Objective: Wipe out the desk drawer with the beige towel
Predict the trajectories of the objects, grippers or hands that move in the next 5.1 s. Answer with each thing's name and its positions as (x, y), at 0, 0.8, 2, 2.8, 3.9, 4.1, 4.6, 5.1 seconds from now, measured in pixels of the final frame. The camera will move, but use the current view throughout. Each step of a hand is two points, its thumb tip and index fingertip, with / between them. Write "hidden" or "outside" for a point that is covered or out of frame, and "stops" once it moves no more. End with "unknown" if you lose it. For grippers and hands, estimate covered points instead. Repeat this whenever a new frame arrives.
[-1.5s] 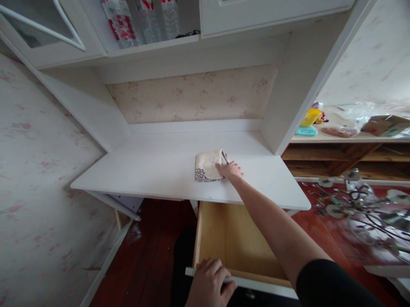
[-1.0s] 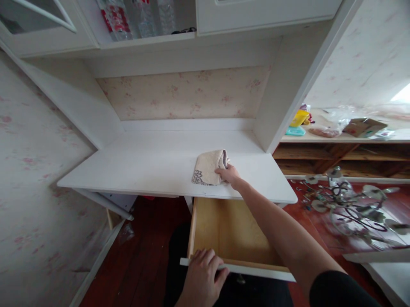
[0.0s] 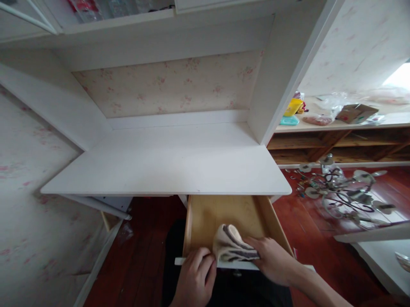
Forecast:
beige patterned towel: (232, 244) (193, 242) (241, 246) (241, 269) (204, 241) (184, 232) (198, 242) (220, 234)
wooden desk drawer with white front: (234, 231) (233, 229) (232, 234) (233, 247) (236, 248) (235, 246) (234, 244) (232, 243)
left hand: (211, 261)/(216, 261) (171, 243)/(173, 237) (194, 254)/(191, 269) (191, 277)/(191, 297) (184, 281)/(182, 299) (186, 278)/(184, 296) (186, 273)/(186, 289) (187, 273)/(187, 289)
right hand: (257, 258)/(247, 254) (208, 251)/(202, 249) (267, 269)/(246, 248) (271, 291)/(251, 277) (210, 242)/(203, 238) (198, 256)/(184, 236) (204, 243)/(199, 241) (233, 248)/(221, 241)

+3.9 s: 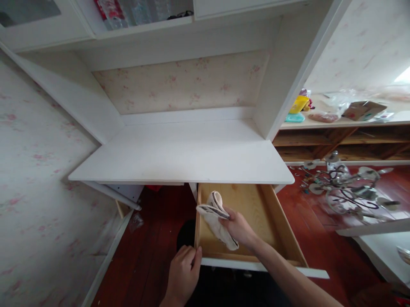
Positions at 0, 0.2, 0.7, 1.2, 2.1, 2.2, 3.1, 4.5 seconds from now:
beige patterned towel: (216, 219) (198, 212) (209, 222) (228, 217) (231, 225) (231, 226) (234, 225) (220, 221)
left hand: (199, 249)/(198, 263) (200, 248)/(199, 261) (200, 245)/(200, 258) (201, 245)/(201, 257) (201, 244)/(201, 257) (201, 244)/(201, 257) (201, 244)/(201, 258) (195, 232)/(198, 227)
right hand: (221, 220)/(215, 217) (211, 231)/(198, 215) (215, 223)/(210, 222) (240, 229)/(228, 223) (246, 239)/(241, 239) (247, 237)/(242, 238) (254, 230)/(252, 231) (218, 247)/(209, 225)

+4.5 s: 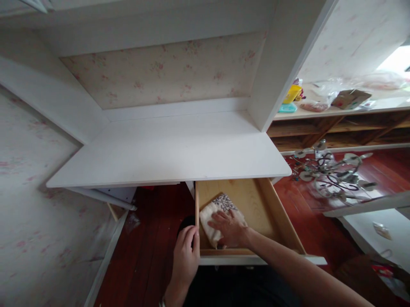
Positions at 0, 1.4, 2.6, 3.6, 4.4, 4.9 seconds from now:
beige patterned towel: (220, 218) (241, 192) (253, 224) (231, 214) (215, 236) (239, 236)
left hand: (195, 234)/(198, 227) (201, 236)/(205, 234) (201, 239)/(205, 237) (193, 250)/(194, 247) (192, 249)/(191, 238) (191, 251)/(193, 238)
right hand: (219, 245)/(209, 223) (234, 192)/(228, 185) (244, 244)/(244, 230) (224, 239)/(216, 216) (217, 248)/(206, 245) unknown

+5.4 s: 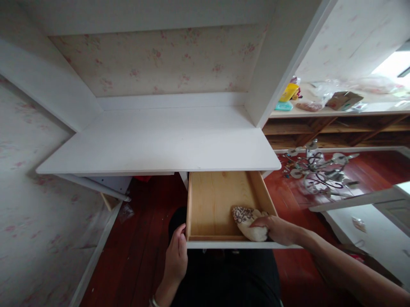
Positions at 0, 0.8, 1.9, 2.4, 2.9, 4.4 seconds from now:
beige patterned towel: (250, 223) hidden (236, 182) (200, 185) (201, 202) (261, 215)
left hand: (182, 236)/(185, 226) (197, 234)/(200, 231) (196, 231)/(198, 231) stops

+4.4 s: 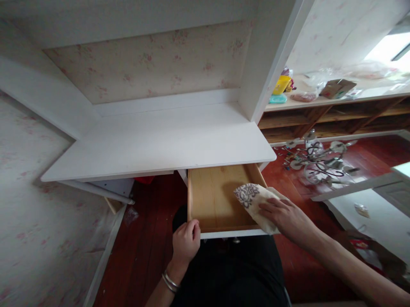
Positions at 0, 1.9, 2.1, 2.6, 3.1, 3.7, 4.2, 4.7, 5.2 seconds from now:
beige patterned towel: (259, 205) (192, 181) (193, 177) (196, 194) (201, 217) (257, 215) (272, 206) (287, 197) (277, 198)
wooden desk drawer with white front: (230, 200) (228, 197) (228, 197) (225, 197) (227, 200) (226, 199) (227, 190) (224, 177) (213, 164)
left hand: (196, 224)/(199, 223) (195, 225)/(199, 224) (195, 225)/(199, 225) (195, 225)/(199, 223) (188, 229)/(192, 228) (191, 227)/(194, 224) (204, 225)/(196, 207) (203, 187)/(199, 174) (201, 168)/(202, 157)
right hand: (272, 215)/(258, 215) (191, 195)/(185, 178) (190, 186)/(186, 169) unknown

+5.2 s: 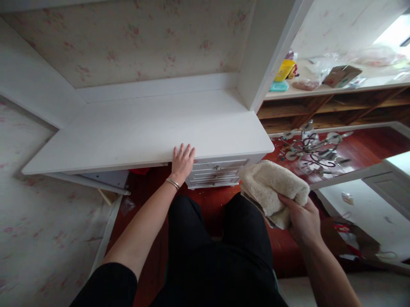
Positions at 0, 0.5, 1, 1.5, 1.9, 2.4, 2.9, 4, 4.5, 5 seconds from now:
beige patterned towel: (272, 191) (263, 171) (223, 166) (180, 172) (184, 174) (206, 177) (234, 179) (204, 167) (233, 175) (224, 193)
left hand: (195, 160)/(196, 148) (185, 162)/(184, 146) (177, 162)/(183, 146) (173, 161)/(183, 147) (175, 161)/(183, 146) (174, 161)/(183, 146) (174, 161)/(183, 147) (172, 161)/(183, 147) (173, 160)/(183, 147) (195, 178)/(194, 172)
right hand: (279, 194)/(283, 187) (264, 174)/(268, 170) (223, 168)/(223, 165) (181, 173)/(182, 167) (187, 174)/(190, 169) (210, 176)/(213, 170) (235, 176)/(236, 173) (203, 162)/(209, 157) (233, 174)/(239, 172) (226, 192)/(227, 186)

